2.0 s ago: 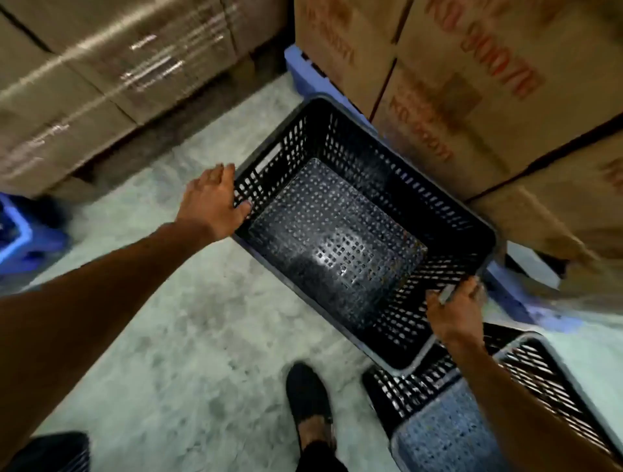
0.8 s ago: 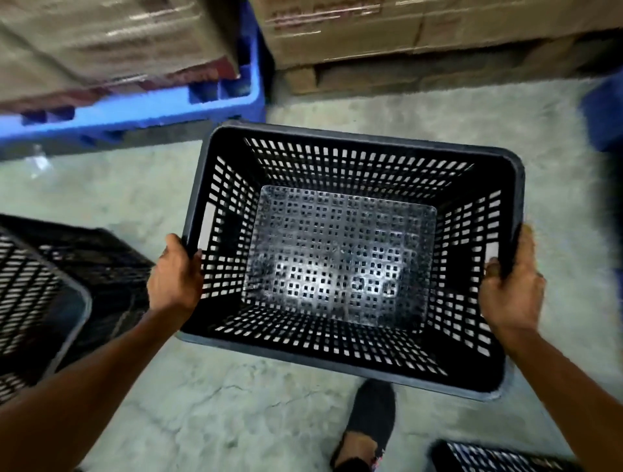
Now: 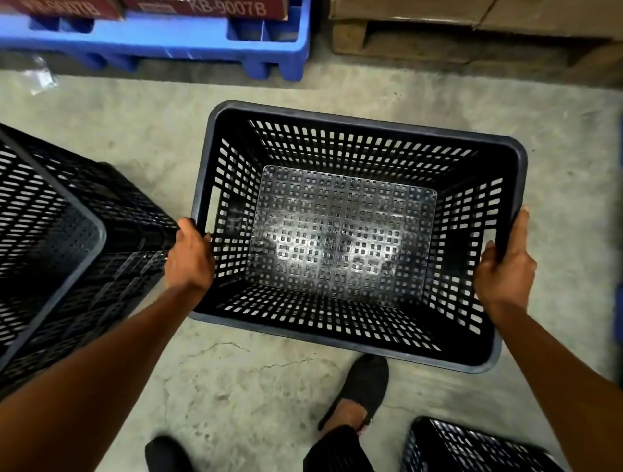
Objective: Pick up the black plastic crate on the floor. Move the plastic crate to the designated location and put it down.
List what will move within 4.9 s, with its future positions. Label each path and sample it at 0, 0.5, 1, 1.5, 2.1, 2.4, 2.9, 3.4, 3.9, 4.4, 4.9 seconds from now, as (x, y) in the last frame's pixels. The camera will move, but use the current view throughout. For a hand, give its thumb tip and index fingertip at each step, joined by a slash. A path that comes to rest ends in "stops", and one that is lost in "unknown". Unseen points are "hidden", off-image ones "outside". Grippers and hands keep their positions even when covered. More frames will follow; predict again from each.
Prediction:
black plastic crate: (352, 235) (348, 236) (349, 198) (349, 198) (349, 198) (349, 198) (349, 198) (349, 198) hidden hidden hidden
black plastic crate: (477, 453) (477, 453) (477, 453) (477, 453) outside outside outside outside outside (349, 282) (349, 237)
left hand: (207, 234)/(196, 235) (202, 245)/(190, 244) (311, 361)/(299, 305) outside outside outside outside unknown
right hand: (496, 248)/(529, 208) (493, 251)/(523, 208) (497, 422)/(554, 405) outside outside outside outside unknown

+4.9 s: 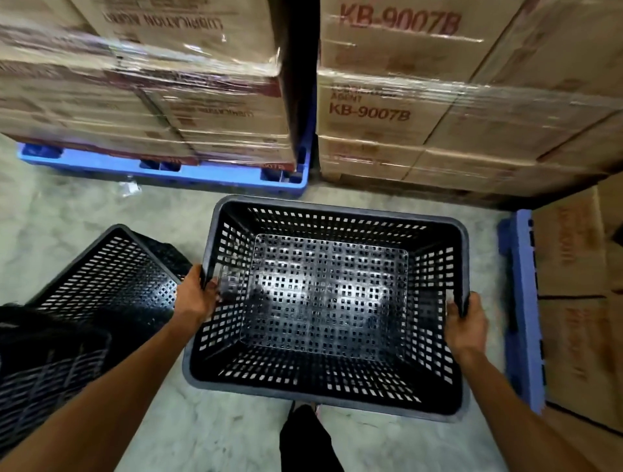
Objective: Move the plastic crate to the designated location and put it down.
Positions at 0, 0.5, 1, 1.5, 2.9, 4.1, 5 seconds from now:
black plastic crate: (329, 304) (331, 309) (333, 308) (330, 299) (331, 311) (328, 310) (379, 188)
left hand: (215, 278)/(211, 278) (212, 285)/(210, 285) (211, 295)/(209, 294) (213, 347)/(193, 304) (237, 245)/(219, 208) (220, 354)/(192, 321) outside
right hand: (453, 299)/(454, 303) (452, 310)/(454, 311) (454, 309)/(458, 312) (434, 350)/(470, 321) (435, 265)/(465, 238) (419, 395)/(459, 379) outside

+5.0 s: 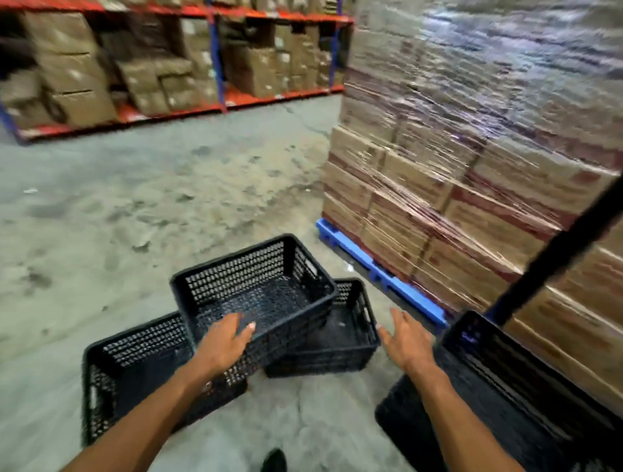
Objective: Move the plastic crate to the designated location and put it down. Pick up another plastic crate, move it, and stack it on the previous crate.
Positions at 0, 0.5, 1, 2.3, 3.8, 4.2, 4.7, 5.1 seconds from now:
black plastic crate: (255, 304) (260, 322) (268, 347) (507, 327) (494, 398) (502, 388) (510, 383) (513, 382)
left hand: (252, 326)/(242, 324) (187, 302)/(173, 308) (184, 315)/(178, 317) (414, 236)/(411, 235) (486, 284)/(479, 283) (474, 306)/(475, 277) (474, 321)/(465, 288) (471, 322)/(461, 292)
right hand: (377, 327)/(392, 312) (295, 259)/(305, 248) (299, 261)/(308, 249) outside outside outside outside outside

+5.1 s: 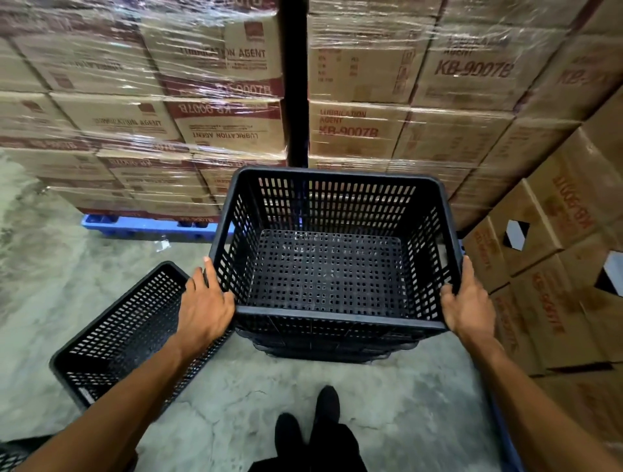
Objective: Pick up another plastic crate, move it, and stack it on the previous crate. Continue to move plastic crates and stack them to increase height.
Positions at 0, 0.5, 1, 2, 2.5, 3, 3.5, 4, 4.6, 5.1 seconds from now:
black plastic crate: (333, 258) (332, 279) (330, 311) (356, 229) stops
black plastic crate: (141, 339) (141, 339) (141, 339) (141, 339) (141, 339) (135, 332) (135, 335) outside hidden (311, 176)
left hand: (227, 289)/(203, 261) (246, 226)/(222, 202) (258, 197)/(238, 167) (4, 342)/(17, 339) outside (75, 379)/(54, 387) (54, 387)/(50, 388) outside unknown
right hand: (446, 284)/(467, 258) (430, 239)/(453, 208) (417, 197)/(437, 171) (158, 237)/(166, 204) (69, 308)/(72, 283) (166, 283)/(179, 267) (178, 278)/(185, 277) (18, 239)/(54, 236) unknown

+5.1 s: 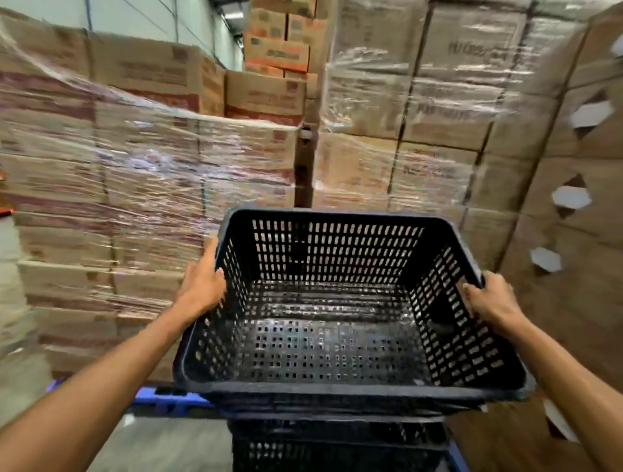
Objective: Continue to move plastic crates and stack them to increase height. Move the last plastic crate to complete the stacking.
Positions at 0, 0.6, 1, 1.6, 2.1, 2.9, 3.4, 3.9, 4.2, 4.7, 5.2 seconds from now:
black plastic crate: (346, 311) (340, 350) (341, 347) (344, 351) (337, 343) (341, 351) (337, 358) (331, 363) (324, 360) (326, 354) (321, 336)
left hand: (220, 271)/(224, 239) (248, 286)/(255, 273) (252, 283)/(255, 268) (258, 301)/(258, 270) (258, 314)/(249, 286) (261, 319)/(247, 289) (275, 284)/(264, 251) (275, 283)/(265, 251) (277, 272)/(269, 242) (280, 273)/(272, 247) (162, 311)/(139, 292)
right hand: (463, 283)/(468, 289) (435, 302)/(440, 305) (438, 299)/(442, 306) (433, 311)/(446, 294) (445, 332)/(454, 300) (442, 332)/(448, 304) (415, 294)/(425, 268) (407, 292)/(422, 270) (399, 275)/(409, 259) (396, 276)/(408, 263) (243, 264)/(255, 257)

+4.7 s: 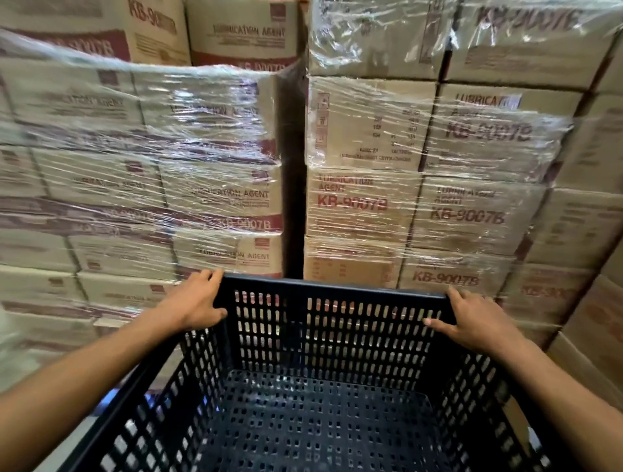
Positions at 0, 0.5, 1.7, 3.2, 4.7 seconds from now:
left hand: (229, 310)/(222, 264) outside unknown
right hand: (423, 318)/(446, 288) (87, 349)/(140, 315) outside unknown

